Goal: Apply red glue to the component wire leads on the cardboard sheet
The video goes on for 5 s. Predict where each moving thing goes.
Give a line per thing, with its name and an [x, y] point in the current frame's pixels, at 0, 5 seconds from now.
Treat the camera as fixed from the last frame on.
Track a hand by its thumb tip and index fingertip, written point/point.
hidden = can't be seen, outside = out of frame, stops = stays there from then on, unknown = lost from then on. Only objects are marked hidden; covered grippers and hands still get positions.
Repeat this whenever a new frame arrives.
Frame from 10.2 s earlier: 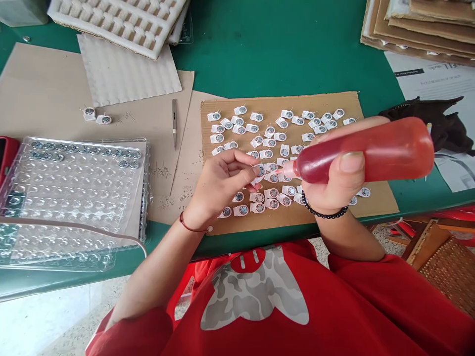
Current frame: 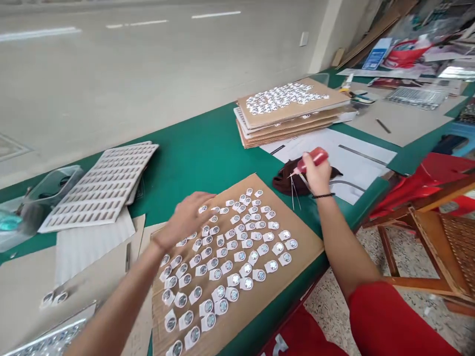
flat steel tweezers: [128, 259] [178, 268]
left hand: [216, 212]/[215, 198] [177, 256]/[182, 252]

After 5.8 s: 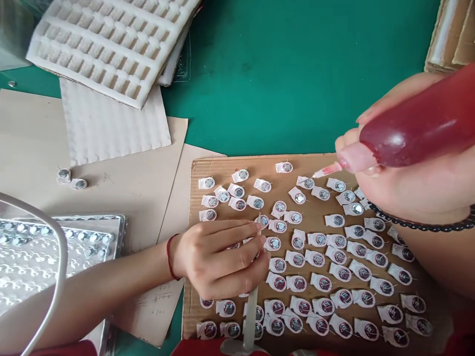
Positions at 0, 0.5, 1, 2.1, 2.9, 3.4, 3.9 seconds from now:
red glue squeeze bottle: hidden [351, 148] [305, 191] [303, 200] [302, 196] [306, 194] [309, 196]
flat steel tweezers: [253, 287] [253, 280] [261, 275] [264, 276] [265, 276] [264, 278] [259, 280]
left hand: [259, 262]/[264, 261] [256, 253]/[261, 252] [259, 258]/[272, 253] [261, 261]/[269, 254] [261, 259]/[271, 252] [261, 257]/[272, 251] [264, 250]/[276, 251]

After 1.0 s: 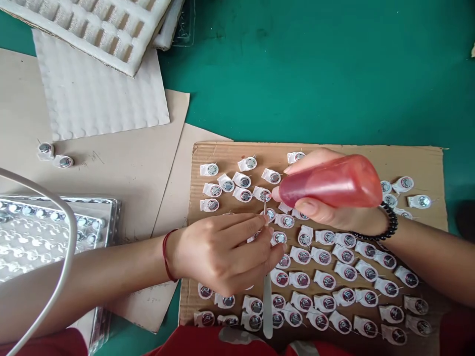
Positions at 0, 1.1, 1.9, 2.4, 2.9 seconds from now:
red glue squeeze bottle: [330, 184] [325, 194] [326, 190] [331, 188] [335, 191]
left hand: [264, 253]/[280, 250] [266, 257]/[276, 251] [267, 255]/[278, 249] [266, 252]/[280, 248] [271, 246]/[285, 248]
right hand: [292, 206]/[295, 188] [281, 218]/[284, 195] [282, 211]/[287, 189] [284, 205]/[285, 190] [285, 204]/[292, 193]

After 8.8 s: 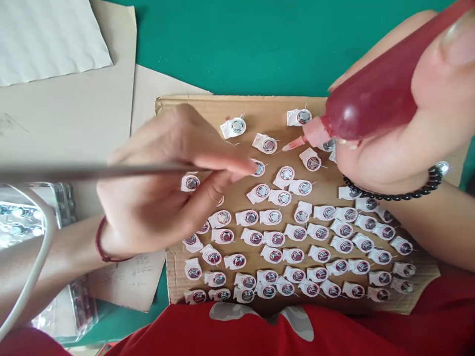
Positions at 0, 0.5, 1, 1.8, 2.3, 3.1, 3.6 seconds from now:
red glue squeeze bottle: hidden hidden [390, 72] [401, 89] [397, 90] [388, 95] [400, 89]
flat steel tweezers: [111, 171] [240, 232] [246, 225] [251, 226] [250, 226] stops
left hand: [233, 173]/[250, 169] [259, 209]/[269, 208] [256, 206]/[263, 206] [257, 208]/[265, 207] [258, 203]/[267, 207] [256, 205]/[264, 208] [254, 206]/[264, 205]

